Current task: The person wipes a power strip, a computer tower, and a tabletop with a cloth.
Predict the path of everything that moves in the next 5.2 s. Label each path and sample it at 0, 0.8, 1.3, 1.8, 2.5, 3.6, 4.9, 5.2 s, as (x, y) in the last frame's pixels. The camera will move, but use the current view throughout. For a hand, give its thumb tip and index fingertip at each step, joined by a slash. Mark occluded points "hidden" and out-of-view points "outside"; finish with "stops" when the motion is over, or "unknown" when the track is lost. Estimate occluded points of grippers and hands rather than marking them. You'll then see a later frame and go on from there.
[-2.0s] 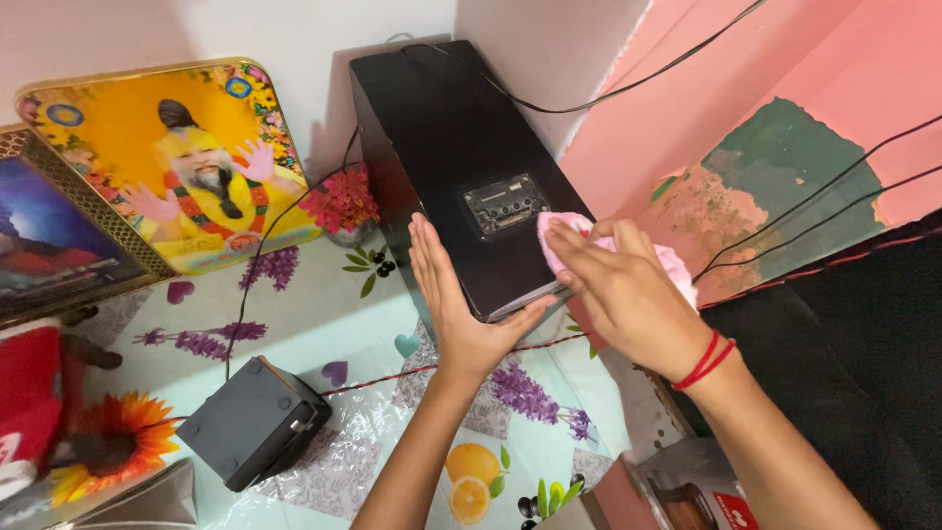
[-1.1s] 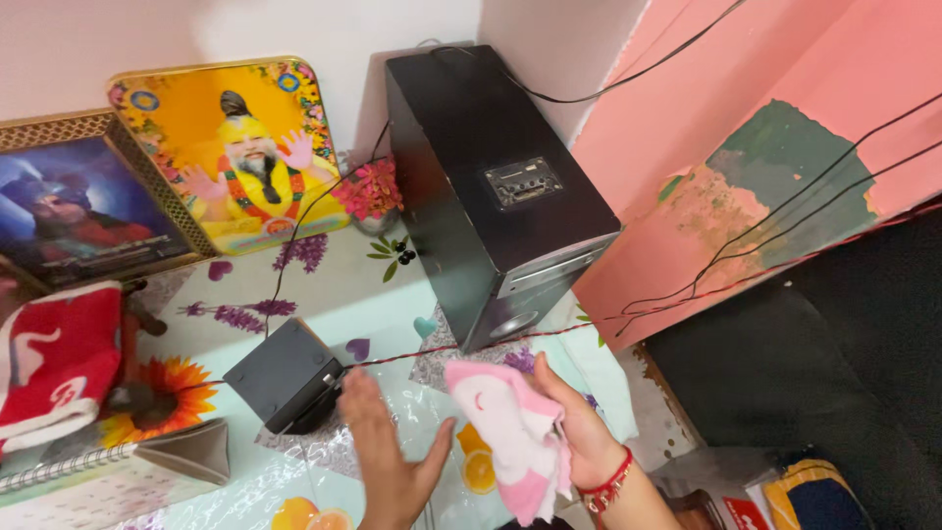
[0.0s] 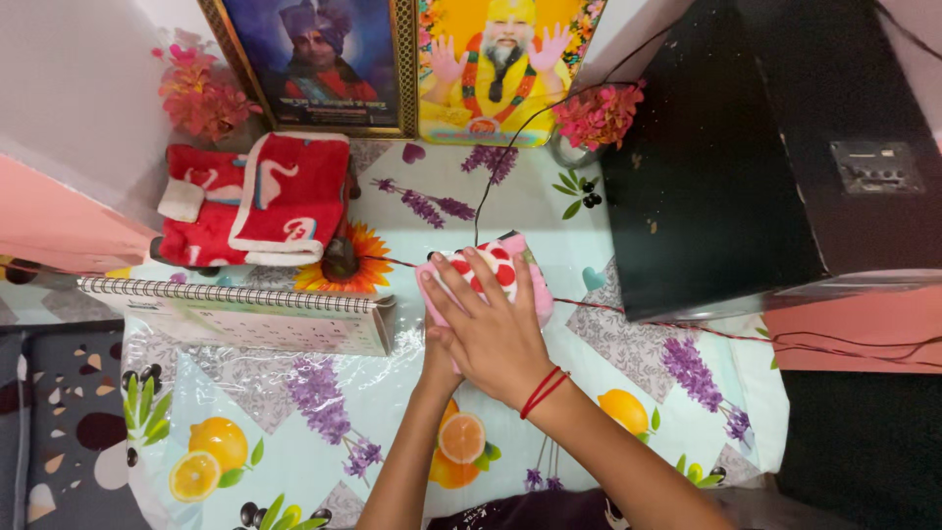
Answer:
pink and white cloth: (489, 274) (511, 263) (597, 298) (601, 409) (651, 396) (655, 416) (807, 394) (811, 362)
small black speaker box: (500, 243) (484, 294) (507, 317) (564, 318) (705, 119) (826, 55) (940, 149) (940, 149)
left hand: (495, 327)/(469, 280) (503, 337)/(445, 273) (543, 390)/(534, 371) (579, 386)/(566, 347) (699, 184)/(653, 108) (839, 59)/outside (764, 305)/(675, 254) (801, 320)/(723, 283)
right hand: (432, 334)/(422, 276) (518, 252)/(518, 214) (610, 280)/(572, 256) (632, 345)/(592, 331) (686, 372)/(648, 343) (695, 389)/(655, 355) (813, 413)/(837, 387) (794, 373)/(843, 363)

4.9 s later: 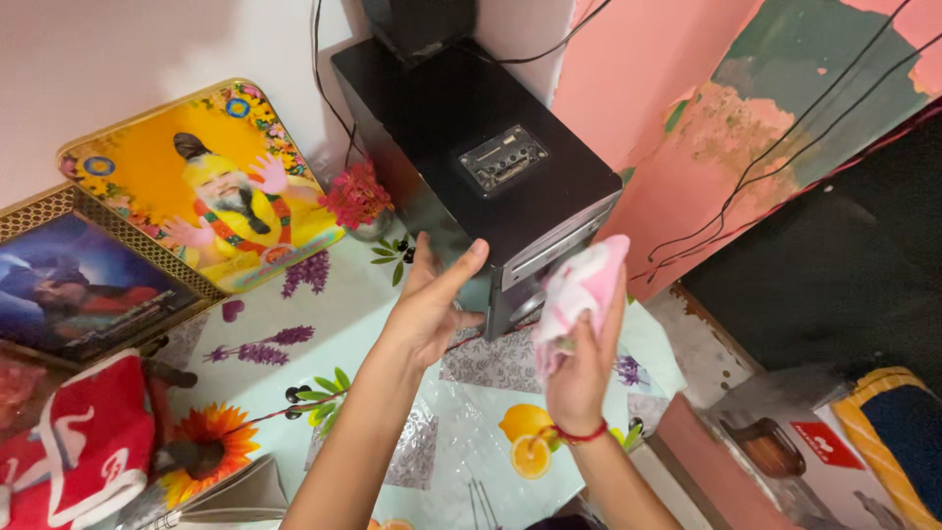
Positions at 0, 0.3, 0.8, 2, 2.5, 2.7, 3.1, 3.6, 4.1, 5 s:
pink and white cloth: (578, 299) (541, 276) (536, 298) (542, 314) (545, 318) (560, 336) (517, 317) (635, 255) (514, 341) (561, 309)
left hand: (478, 249)/(419, 240) (512, 242)/(475, 237) (528, 239)/(502, 227) (521, 229)/(506, 229) (525, 236)/(510, 231) (523, 234)/(507, 232) (530, 235)/(515, 237) (541, 241)/(520, 229) (535, 233)/(513, 230) (524, 232)/(503, 229)
right hand: (584, 317)/(604, 271) (522, 302)/(576, 254) (524, 314)/(563, 278) (539, 313)/(564, 283) (532, 320)/(526, 317) (566, 332)/(558, 303) (474, 360)/(538, 298) (629, 262)/(619, 234) (533, 338)/(509, 336) (526, 348)/(533, 308)

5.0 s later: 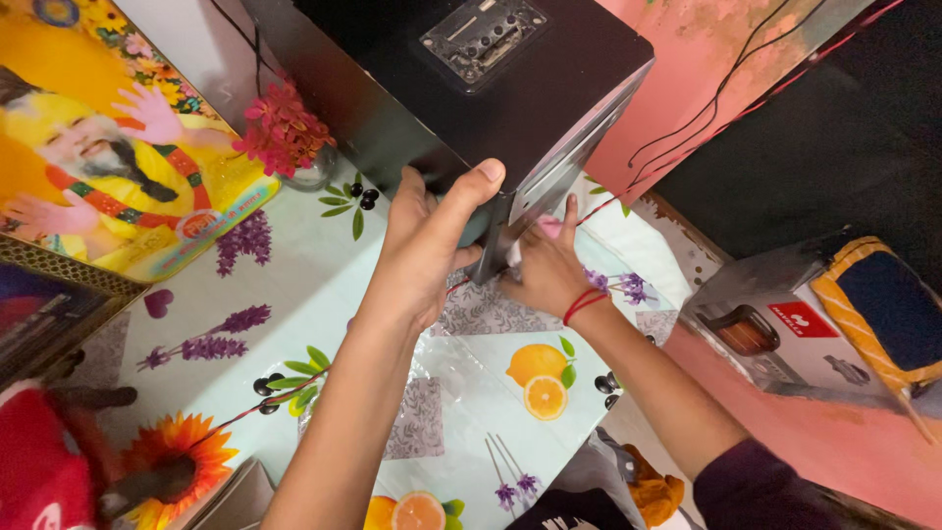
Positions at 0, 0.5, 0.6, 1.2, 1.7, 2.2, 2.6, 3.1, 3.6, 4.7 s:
pink and white cloth: (539, 236) (534, 245) (540, 273) (558, 186) (586, 162) (532, 94) (573, 212) (570, 241) (568, 265) (545, 397)
small vase of pink flowers: (287, 137) (287, 137) (287, 137) (287, 137) (287, 137) (287, 137) (287, 137) (287, 137) (287, 137) (225, 312)
left hand: (487, 170)/(457, 164) (482, 168)/(440, 168) (483, 168)/(440, 167) (452, 182)/(438, 176) (423, 218)/(391, 179) (397, 257)/(380, 229) (423, 270)/(385, 249) (431, 261)/(397, 236) (390, 256)/(381, 226) (268, 308)/(188, 336)
right hand: (507, 286)/(508, 241) (528, 250)/(517, 231) (563, 276)/(538, 255) (547, 234)/(575, 173) (655, 128)/(581, 83) (554, 47)/(497, 62) (575, 175)/(543, 185) (514, 182)/(499, 192) (583, 226)/(558, 234) (566, 344)/(530, 354)

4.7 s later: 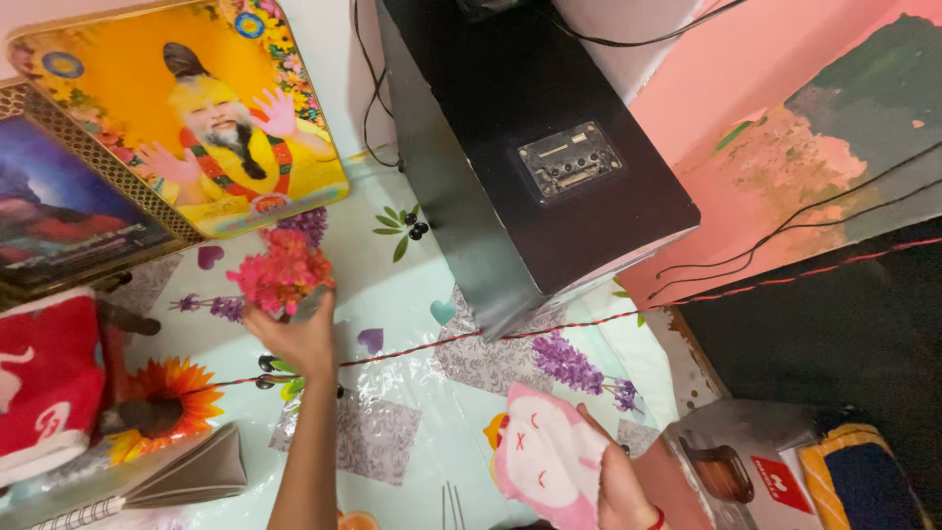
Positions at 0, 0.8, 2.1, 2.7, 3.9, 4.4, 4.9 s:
pink and white cloth: (549, 456) (661, 252) (495, 294) (458, 225) (409, 177) (475, 233) (384, 79)
small vase of pink flowers: (284, 277) (229, 296) stops
left hand: (326, 287)/(251, 287) (435, 473)/(385, 444) (508, 334)/(474, 262) (462, 252)/(442, 193) (403, 172)/(410, 162) (471, 245)/(451, 203) (378, 78)/(375, 65)
right hand: (584, 414)/(544, 412) (655, 262)/(655, 216) (552, 483)/(516, 410) (595, 184)/(605, 121) (596, 141)/(602, 101) (604, 142)/(600, 99) (603, 137)/(601, 100)

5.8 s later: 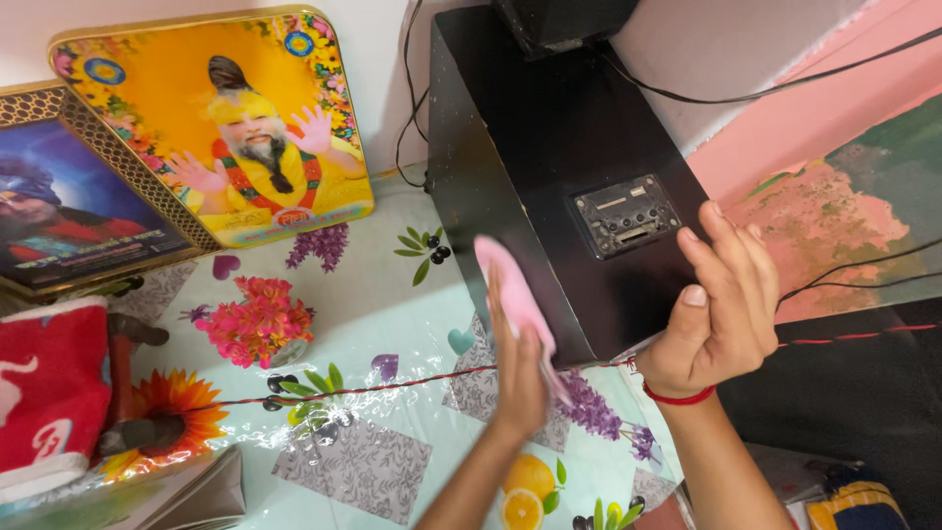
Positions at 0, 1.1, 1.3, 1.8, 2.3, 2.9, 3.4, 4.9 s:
pink and white cloth: (517, 302) (495, 374) (509, 459) outside outside (570, 509) (529, 528) (590, 455)
red and black twisted wire: (439, 377) (439, 377) (439, 377) (439, 377) (439, 377) (439, 377) (449, 416) (464, 426)
left hand: (521, 322)/(497, 266) (488, 380)/(493, 365) (473, 448)/(514, 431) outside/(484, 528) outside outside (471, 451)/(475, 441) (486, 445)/(492, 440)
right hand: (694, 280)/(690, 225) (696, 311)/(700, 246) (736, 376)/(736, 292) outside outside (547, 523)/(543, 476) outside/(466, 528) (536, 481)/(532, 431)

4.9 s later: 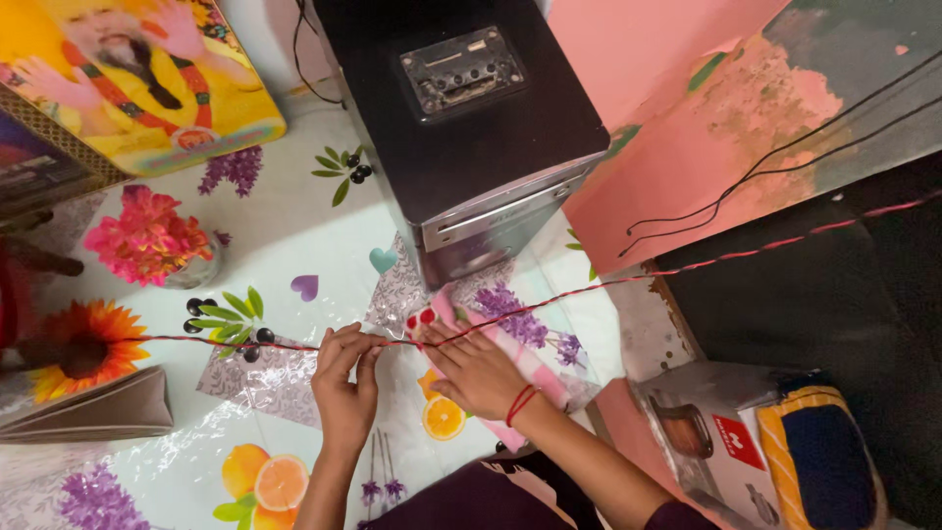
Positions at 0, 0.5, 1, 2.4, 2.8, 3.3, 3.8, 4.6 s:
pink and white cloth: (493, 350) (590, 271) (564, 269) (473, 365) (540, 331) (539, 349) (444, 422) (460, 405)
red and black twisted wire: (375, 342) (375, 342) (376, 339) (397, 324) (391, 323) (366, 330) stops
left hand: (374, 346)/(380, 341) (383, 343)/(390, 337) (384, 345)/(389, 332) (404, 329)/(397, 327) (400, 324)/(393, 325) (392, 401)/(367, 361) (413, 518)/(350, 444) (409, 515)/(353, 440)
right hand: (440, 379)/(436, 335) (540, 265)/(533, 234) (539, 243)/(542, 238) (445, 382)/(444, 335) (505, 312)/(516, 275) (496, 342)/(507, 302) (402, 446)/(397, 405) (432, 439)/(437, 393)

